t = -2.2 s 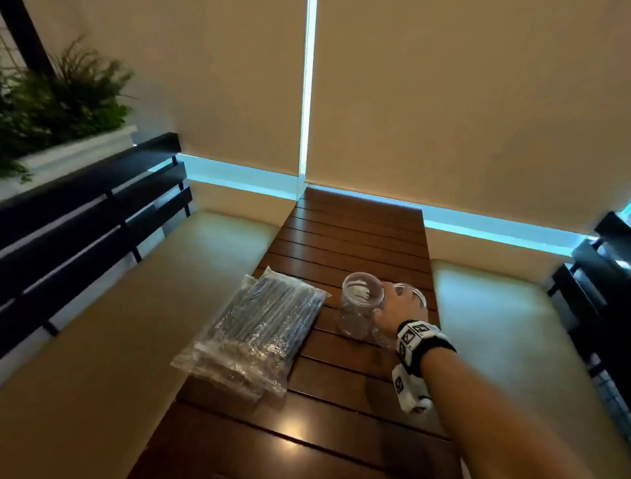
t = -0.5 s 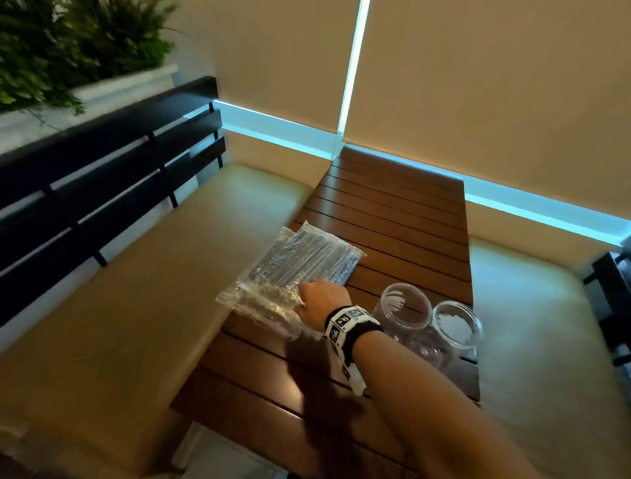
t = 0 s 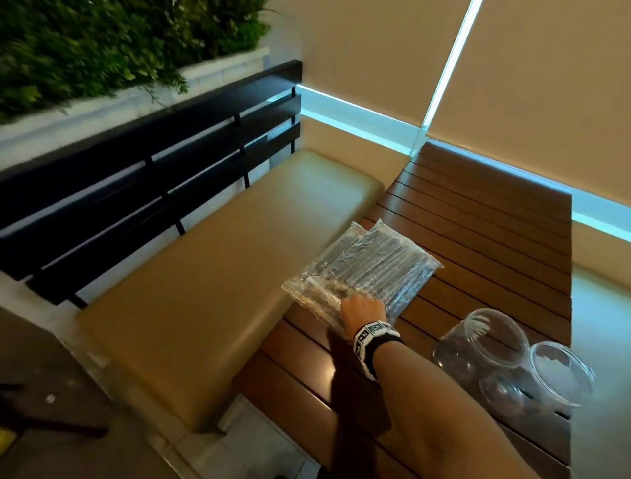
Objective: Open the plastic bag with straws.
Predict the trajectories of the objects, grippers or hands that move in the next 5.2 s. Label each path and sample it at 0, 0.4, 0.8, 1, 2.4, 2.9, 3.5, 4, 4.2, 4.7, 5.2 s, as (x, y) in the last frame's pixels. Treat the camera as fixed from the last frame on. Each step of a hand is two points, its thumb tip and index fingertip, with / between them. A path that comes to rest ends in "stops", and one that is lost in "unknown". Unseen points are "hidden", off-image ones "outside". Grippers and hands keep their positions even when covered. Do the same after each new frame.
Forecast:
clear plastic bag of straws: hidden hidden (381, 261) (378, 282) (390, 276) (396, 273) (395, 282) (395, 291) (394, 291) (396, 297) (417, 309)

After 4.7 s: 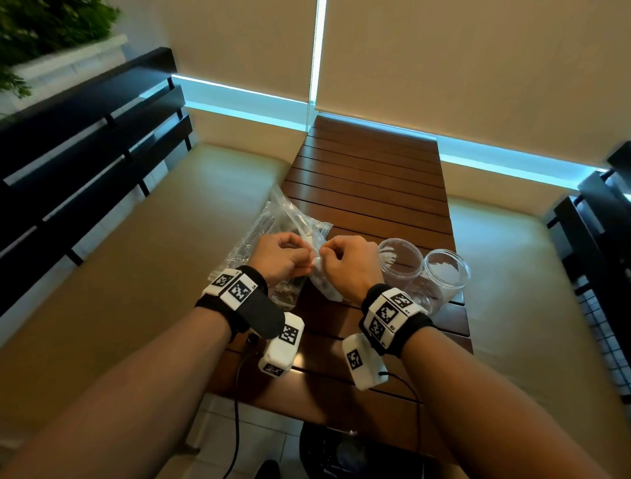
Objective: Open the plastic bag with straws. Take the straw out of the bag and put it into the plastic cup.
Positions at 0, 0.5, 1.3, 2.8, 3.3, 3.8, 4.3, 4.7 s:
clear plastic bag of straws: (311, 245) (331, 250) (324, 247) (316, 251) (317, 264) (320, 261) (330, 264) (369, 238)
bunch of wrapped black straws: hidden hidden hidden (312, 240) (322, 211) (311, 210) (333, 214) (381, 186)
left hand: (311, 257)/(311, 251) (294, 243)/(294, 254) (292, 237)/(309, 218) (290, 243)/(303, 211) (336, 253)/(329, 227) (331, 232)/(338, 221) (340, 237)/(337, 212) (352, 195)/(351, 196)
right hand: (326, 246)/(319, 253) (375, 234)/(368, 239) (340, 241)/(343, 222) (310, 250)/(315, 242) (313, 206)/(322, 208) (323, 214)/(324, 202) (317, 237)/(322, 227) (356, 190)/(365, 208)

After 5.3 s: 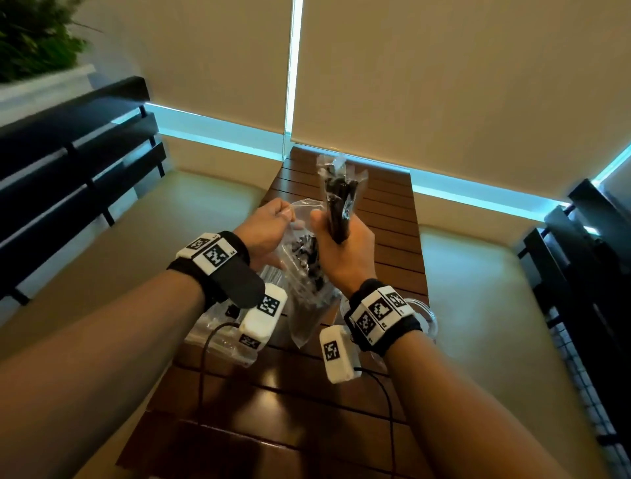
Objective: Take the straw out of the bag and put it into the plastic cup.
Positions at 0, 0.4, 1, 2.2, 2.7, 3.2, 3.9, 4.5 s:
transparent plastic cup: (346, 315) (346, 315) (346, 315) (346, 315) (353, 317) (357, 319) (308, 344) (308, 344)
clear plastic bag of straws: (304, 272) (288, 258) (294, 260) (338, 263) (338, 263) (338, 263) (338, 263) (283, 275)
bunch of wrapped black straws: (338, 212) (312, 211) (342, 186) (326, 205) (350, 208) (337, 234) (311, 313) (309, 321)
left hand: (289, 208)/(296, 217) (274, 207)/(280, 213) (262, 263)/(265, 259) (361, 165)/(344, 182) (386, 213)/(369, 207) (366, 221)/(349, 222) (328, 328)/(320, 321) (258, 289)/(268, 287)
right hand: (308, 216)/(319, 236) (287, 215)/(298, 220) (313, 172)/(317, 185) (318, 272)/(330, 267) (332, 277)/(337, 261) (350, 330)/(347, 324) (325, 307)/(324, 291) (299, 307)/(302, 280)

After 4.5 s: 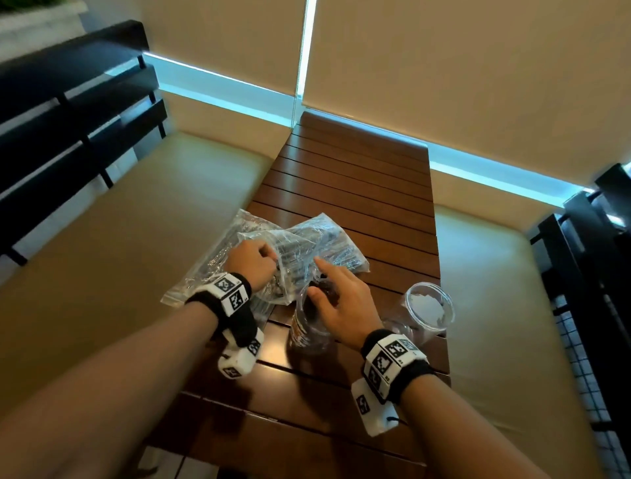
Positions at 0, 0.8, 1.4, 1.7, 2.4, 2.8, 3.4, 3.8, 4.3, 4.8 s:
transparent plastic cup: (311, 321) (311, 321) (311, 321) (311, 321) (311, 321) (311, 321) (311, 321) (314, 331) (336, 294) (336, 294)
clear plastic bag of straws: (306, 255) (306, 241) (289, 232) (303, 245) (315, 247) stops
bunch of wrapped black straws: (319, 301) (327, 307) (327, 307) (327, 307) (327, 307) (327, 307) (331, 299) (336, 302) (330, 289) (357, 283)
bunch of wrapped black straws: hidden hidden (282, 263) (247, 241) (263, 166) (326, 230) (329, 291) (325, 298) (330, 284) (355, 279)
left hand: (266, 264)/(277, 263) (299, 275)/(283, 265) (271, 267)/(264, 270) (215, 245)/(210, 247) (301, 126)/(267, 63) (368, 197)/(346, 183) (335, 278)/(327, 273) (310, 293)/(317, 240) (311, 305)/(305, 288) (324, 277)/(321, 273)
right hand: (310, 287)/(314, 257) (368, 249)/(337, 268) (324, 222)/(318, 229) (264, 261)/(253, 214) (253, 190)/(260, 206) (306, 226)/(303, 239) (304, 304)/(347, 243) (308, 332)/(349, 267) (313, 287)/(329, 282) (336, 281)/(374, 253)

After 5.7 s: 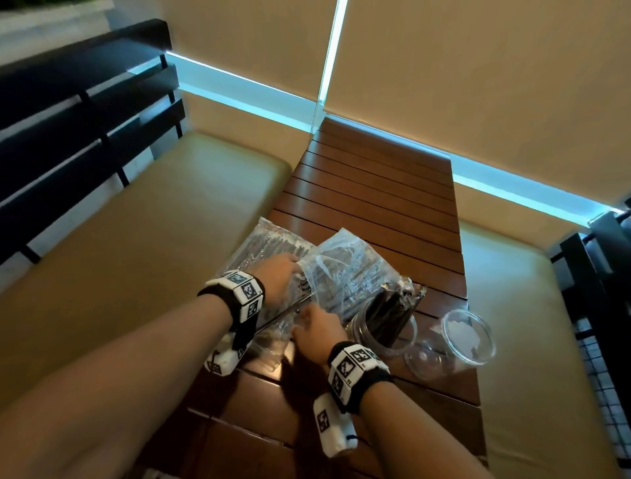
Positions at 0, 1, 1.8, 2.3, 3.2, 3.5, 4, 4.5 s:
clear plastic bag of straws: (340, 275) (311, 250) (299, 250) (310, 255) (324, 262) (324, 268) (329, 276) (324, 288)
bunch of wrapped black straws: hidden hidden hidden (303, 269) (335, 339) (331, 327) (413, 256) (449, 160)
left hand: (284, 279)/(302, 272) (286, 237)/(308, 226) (288, 272)/(307, 267) (289, 256)/(301, 241) (313, 317)/(328, 310) (308, 305)/(328, 283) (310, 266)/(323, 268) (343, 246)/(353, 319)
right hand: (295, 326)/(300, 317) (301, 239)/(304, 245) (301, 296)/(299, 289) (299, 282)/(296, 291) (319, 333)/(317, 339) (323, 350)/(327, 353) (392, 313)/(400, 311) (381, 188)/(385, 207)

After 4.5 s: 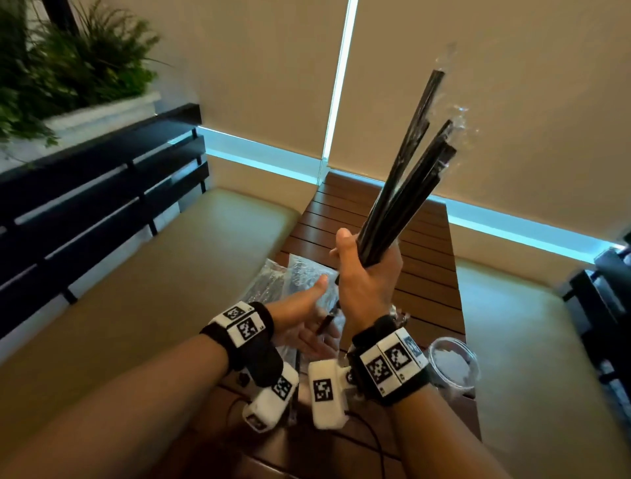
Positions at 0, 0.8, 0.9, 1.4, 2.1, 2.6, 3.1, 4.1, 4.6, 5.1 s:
bunch of wrapped black straws: (392, 207) (333, 287) (332, 294) (348, 285) (304, 317) (313, 304) (392, 278) (456, 330) (406, 324) hidden
single wrapped black straw: (296, 380) (296, 380) (296, 380) (297, 379) (284, 306) hidden hidden hidden hidden hidden
left hand: (328, 276)/(338, 338) (375, 222)/(365, 233) (380, 244)/(374, 233) (308, 375)/(292, 361) (267, 344)/(264, 334) (344, 247)/(336, 210) (387, 220)/(372, 193) (377, 330)/(397, 290) (397, 312)/(418, 275) (418, 354)/(416, 337)
right hand: (345, 228)/(351, 242) (306, 293)/(321, 307) (302, 293)/(313, 311) (324, 302)/(341, 313) (300, 355)/(299, 333) (290, 333)/(304, 330) (352, 277)/(360, 285) (420, 315)/(423, 327) (385, 324)/(386, 338) (372, 347)/(395, 330)

